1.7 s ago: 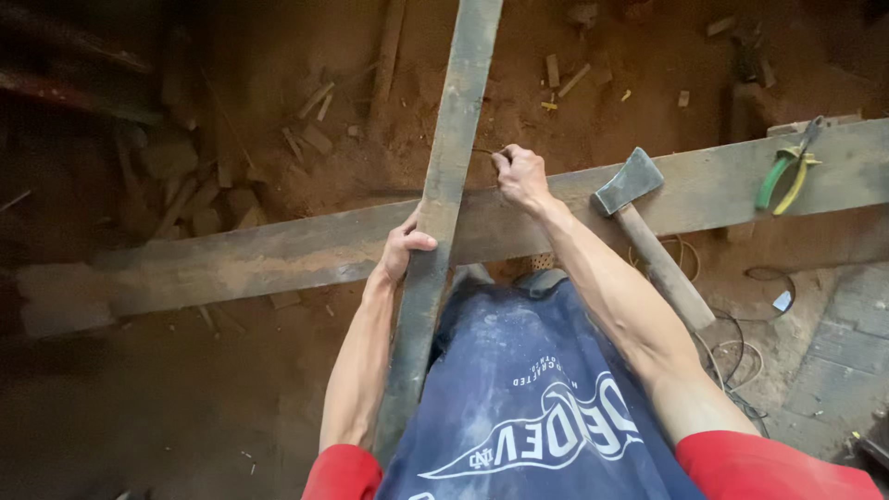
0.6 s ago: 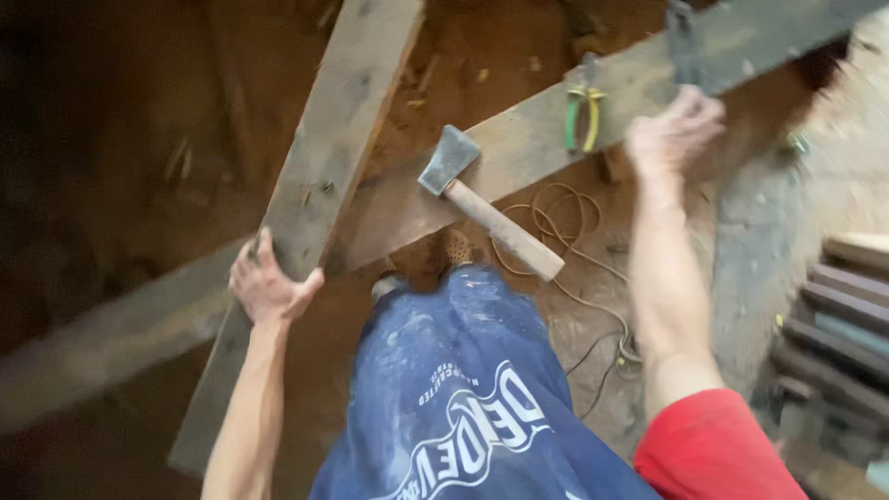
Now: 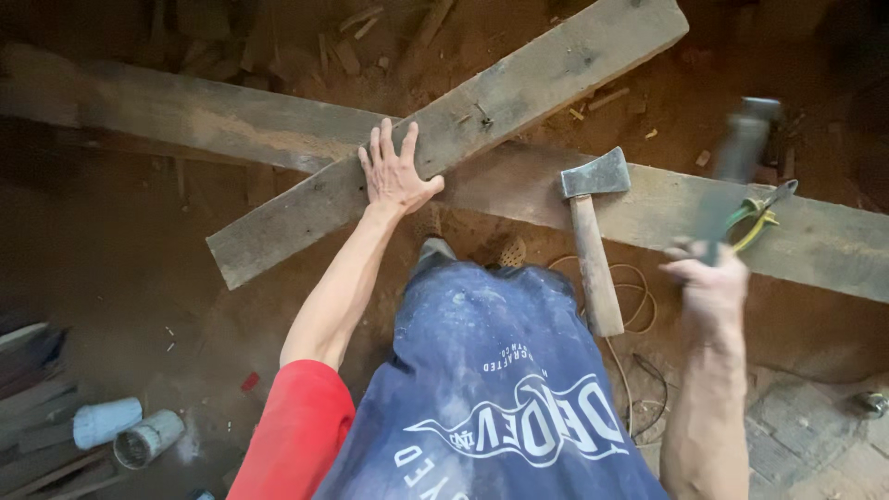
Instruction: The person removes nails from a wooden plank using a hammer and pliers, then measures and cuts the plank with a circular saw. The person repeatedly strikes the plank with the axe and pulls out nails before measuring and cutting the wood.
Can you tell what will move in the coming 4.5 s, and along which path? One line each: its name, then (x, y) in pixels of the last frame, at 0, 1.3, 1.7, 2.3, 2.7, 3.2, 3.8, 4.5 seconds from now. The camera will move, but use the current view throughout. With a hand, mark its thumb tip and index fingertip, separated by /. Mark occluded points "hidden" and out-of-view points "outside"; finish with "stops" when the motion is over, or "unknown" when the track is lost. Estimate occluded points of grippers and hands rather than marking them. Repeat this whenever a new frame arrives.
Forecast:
short weathered wooden plank: (451, 136) (400, 105) (400, 105) (400, 105) (400, 105) (400, 105) (400, 105) (412, 122)
long-handled metal pincers: (733, 174) (421, 132) (415, 118) (415, 116) (413, 121) (405, 105) (389, 61) (454, 60)
left hand: (439, 183)/(412, 123) (442, 166)/(440, 145) (444, 154)/(444, 138) (445, 154)/(442, 138) (444, 156)/(440, 136) (441, 150)/(440, 130) (422, 169)/(411, 120) (369, 214)/(371, 155)
right hand: (678, 267)/(681, 250) (421, 161)/(478, 127) (381, 167)/(480, 123) (420, 139)/(475, 109) (432, 131)/(455, 120) (386, 155)/(467, 100) (422, 91)/(469, 66) (515, 18)/(520, 12)

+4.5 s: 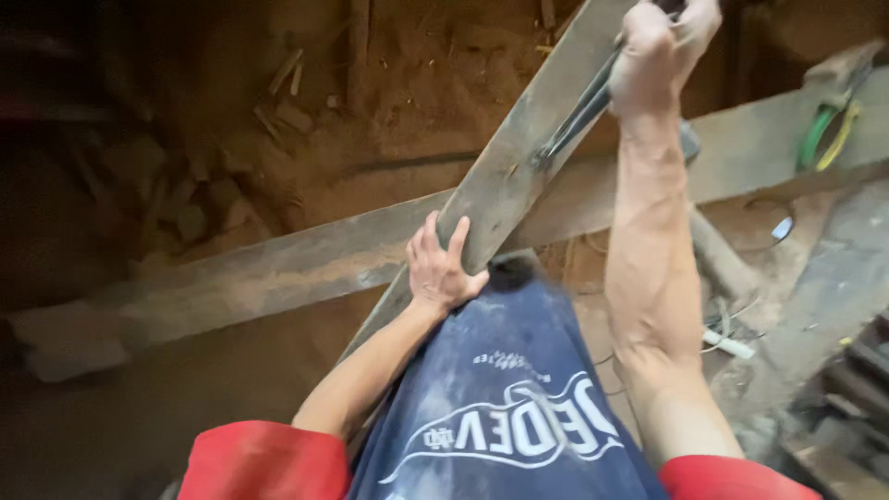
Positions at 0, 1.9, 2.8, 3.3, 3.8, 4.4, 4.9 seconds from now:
short weathered wooden plank: (511, 174) (527, 215) (539, 221) (544, 214) (556, 208) (549, 218) (550, 218)
long-handled metal pincers: (590, 104) hidden (668, 221) (678, 177) (676, 154) (685, 208) (644, 231)
left hand: (484, 278)/(466, 223) (468, 310)/(469, 258) (473, 315)/(476, 264) (474, 316)/(477, 263) (490, 314)/(492, 265) (485, 306)/(486, 266) (486, 311)/(486, 269)

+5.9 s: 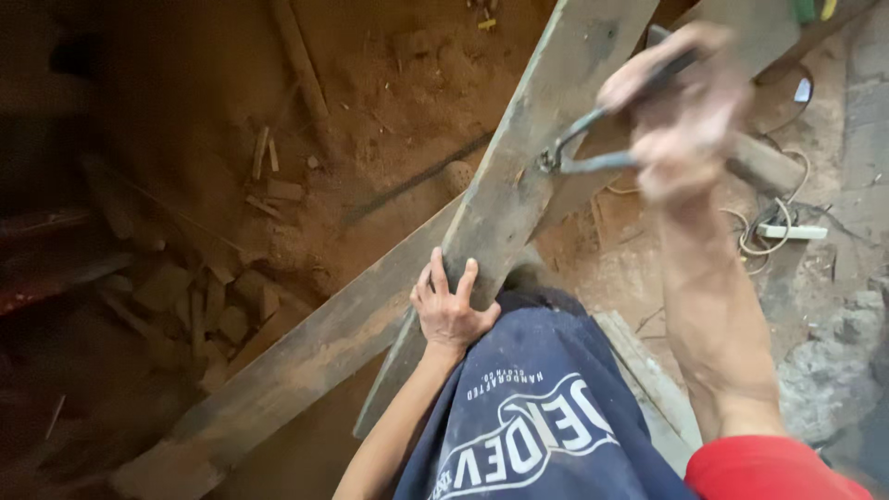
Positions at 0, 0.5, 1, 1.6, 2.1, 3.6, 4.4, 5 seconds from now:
short weathered wooden plank: (511, 187) (514, 189) (502, 184) (491, 166) (493, 157) (506, 189) (484, 202) (471, 193)
long-handled metal pincers: (604, 132) (632, 143) (640, 147) (585, 163) (573, 138) (589, 174) (535, 189) (520, 175)
left hand: (492, 303)/(473, 265) (492, 305)/(473, 265) (494, 295)/(466, 261) (522, 204)/(509, 165) (516, 192)/(503, 156) (519, 249)/(488, 169) (493, 275)/(459, 214) (480, 263)/(451, 197)
right hand: (643, 138)/(665, 66) (694, 123)/(734, 43) (730, 165)/(799, 76) (650, 177)/(690, 82) (652, 123)/(663, 19) (622, 160)/(632, 74) (553, 180)/(583, 124) (564, 159)/(590, 103)

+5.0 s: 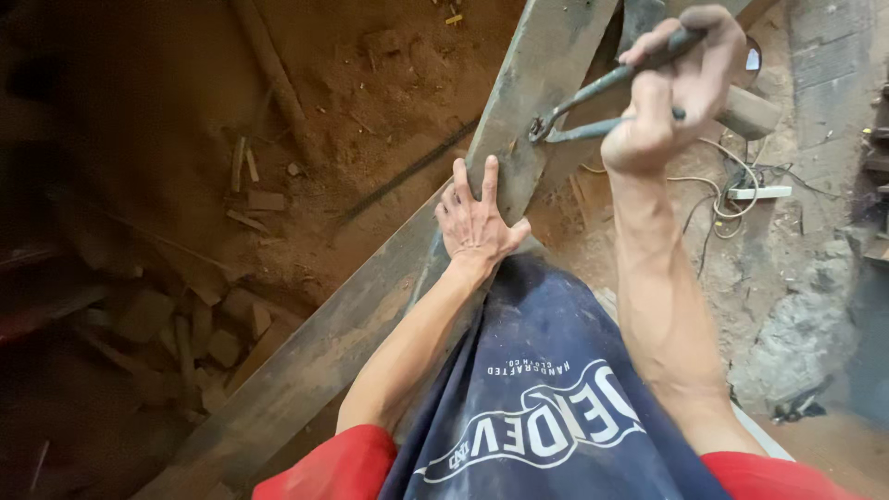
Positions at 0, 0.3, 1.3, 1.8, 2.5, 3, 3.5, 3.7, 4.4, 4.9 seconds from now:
short weathered wooden plank: (507, 153) (499, 165) (490, 170) (498, 192) (489, 214) (493, 227) (486, 223) (489, 219) (498, 175) (500, 179)
long-handled metal pincers: (600, 108) (590, 91) (576, 121) (593, 128) (567, 165) (601, 233) (589, 226) (591, 213) (581, 218) (571, 247)
left hand: (521, 226)/(489, 159) (513, 243)/(479, 186) (505, 245)/(473, 195) (487, 310)/(468, 257) (479, 325)/(459, 283) (471, 328)/(456, 289) (469, 328)/(452, 296) (501, 298)/(464, 263) (533, 216)/(521, 185) (541, 217)/(526, 189)
right hand: (652, 83)/(690, 12) (658, 42)/outside (630, 113)/(660, 33) (660, 76)/(661, 37) (633, 132)/(624, 93) (672, 255)/(731, 180) (636, 237)/(656, 168) (636, 225)/(654, 170) (624, 180)/(615, 181) (583, 277)/(560, 256)

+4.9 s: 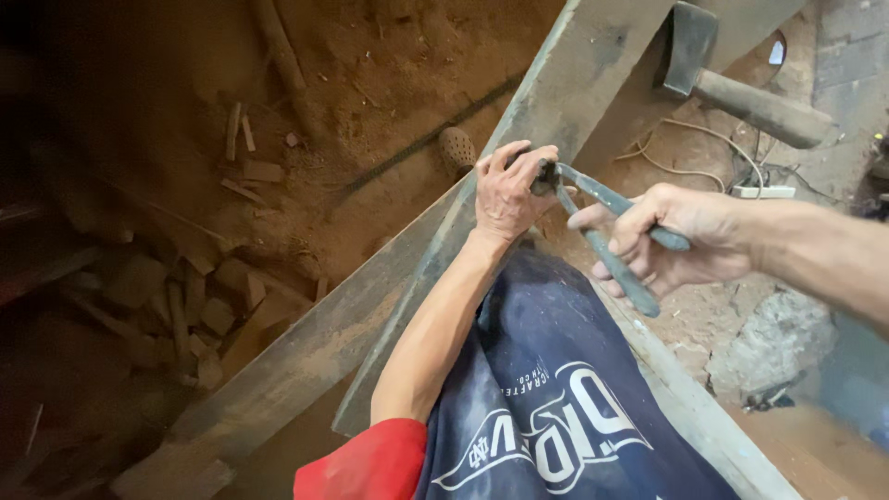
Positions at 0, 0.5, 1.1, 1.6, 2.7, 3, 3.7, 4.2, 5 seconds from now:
short weathered wooden plank: (525, 146) (524, 183) (519, 190) (505, 193) (520, 214) (519, 217) (510, 224) (511, 229) (513, 237)
long-handled metal pincers: (604, 219) (592, 251) (619, 230) (618, 224) (572, 277) (552, 282) (627, 263) (600, 278) (565, 294)
left hand: (565, 189)/(554, 157) (531, 250)/(503, 167) (518, 261)/(466, 180) (494, 285)/(449, 224) (496, 298)/(467, 217) (498, 299)/(467, 216) (495, 301)/(459, 221) (496, 301)/(463, 224) (491, 305)/(467, 232)
right hand: (620, 251)/(588, 231) (615, 309)/(608, 291) (627, 275)/(598, 252) (613, 245)/(604, 256) (568, 345)/(570, 334) (525, 334)/(532, 331) (612, 270)/(608, 283) (601, 320)/(603, 321) (562, 348)/(568, 345)

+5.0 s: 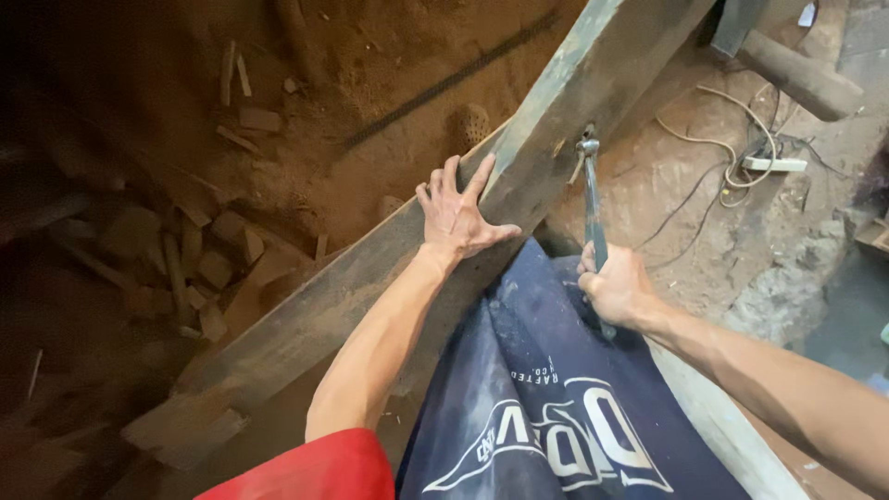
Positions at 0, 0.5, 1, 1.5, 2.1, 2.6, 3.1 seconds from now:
short weathered wooden plank: (542, 164) (546, 157) (547, 154) (570, 133) (589, 102) (592, 97) (569, 135)
long-handled metal pincers: (594, 225) (569, 200) (661, 201) (683, 192) (683, 153) (776, 152) (751, 100)
left hand: (515, 238)/(493, 159) (524, 241)/(495, 161) (527, 231)/(493, 156) (580, 198)/(549, 116) (596, 146)/(605, 105) (607, 141)/(613, 97) (562, 220)/(546, 152)
right hand: (589, 281)/(596, 277) (543, 268)/(547, 268) (667, 219)/(657, 215) (705, 202)/(643, 187) (722, 110)/(669, 88) (753, 165)/(855, 96) (789, 63)/(832, 29)

